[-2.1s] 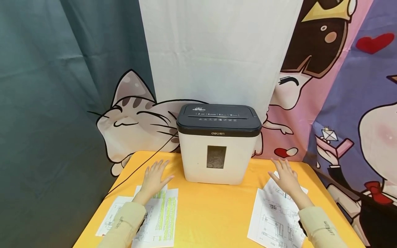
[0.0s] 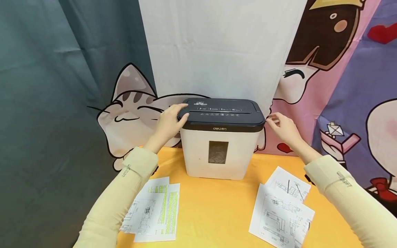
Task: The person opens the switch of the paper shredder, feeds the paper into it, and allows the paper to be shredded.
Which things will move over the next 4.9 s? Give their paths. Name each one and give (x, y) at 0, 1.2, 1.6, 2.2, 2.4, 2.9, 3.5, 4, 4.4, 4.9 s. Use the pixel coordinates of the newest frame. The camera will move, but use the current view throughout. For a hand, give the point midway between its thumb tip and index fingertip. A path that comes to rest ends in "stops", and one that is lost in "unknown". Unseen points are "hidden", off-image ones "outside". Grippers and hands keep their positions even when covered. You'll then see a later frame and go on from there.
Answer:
left hand: (187, 109) (199, 97) (198, 100) (200, 103) (202, 104) stops
right hand: (269, 117) (249, 108) stops

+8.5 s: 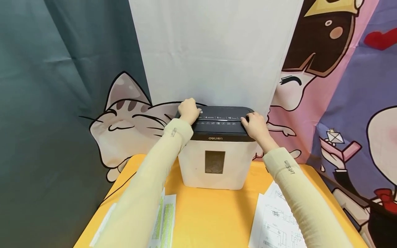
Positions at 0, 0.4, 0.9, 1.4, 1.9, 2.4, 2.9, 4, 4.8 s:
left hand: (197, 108) (196, 107) (195, 108) (195, 111) (194, 110) (193, 115) (192, 123) (169, 172) (141, 199)
right hand: (245, 116) (245, 116) (245, 116) (246, 116) (246, 116) (246, 116) (244, 117) (206, 163) (166, 196)

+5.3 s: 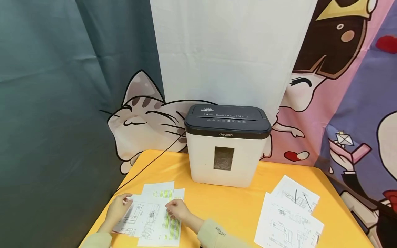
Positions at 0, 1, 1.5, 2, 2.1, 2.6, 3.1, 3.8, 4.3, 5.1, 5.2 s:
white paper sheet with technical drawing: (140, 216) (139, 215) (140, 213) (141, 212) (140, 211) (143, 211) (152, 207) (163, 200) (176, 189) (192, 178) (194, 177)
left hand: (130, 200) (117, 211) (119, 213) (123, 210) (123, 209) (125, 207) unknown
right hand: (165, 210) (169, 211) (169, 213) (169, 212) (169, 212) (170, 212) (175, 207) (188, 197) (200, 186) (218, 176) (219, 175)

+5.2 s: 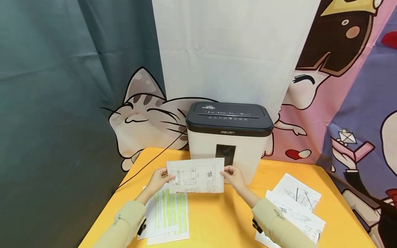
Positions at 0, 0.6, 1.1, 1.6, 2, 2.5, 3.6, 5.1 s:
white paper sheet with technical drawing: (196, 176) (204, 174) (210, 170) (217, 162) (218, 154) (221, 142) (229, 97) (228, 101)
left hand: (174, 175) (182, 170) (189, 171) (193, 165) (191, 155) (192, 142) (197, 98) (201, 102)
right hand: (221, 173) (228, 177) (234, 175) (242, 166) (246, 159) (253, 147) (264, 103) (258, 105)

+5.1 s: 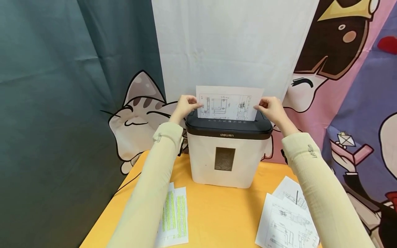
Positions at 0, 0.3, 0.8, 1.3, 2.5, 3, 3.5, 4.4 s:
left hand: (201, 105) (202, 109) (203, 110) (200, 107) (205, 112) (200, 112) (189, 130) (171, 168)
right hand: (257, 108) (256, 112) (255, 116) (254, 118) (247, 117) (246, 116) (237, 135) (222, 167)

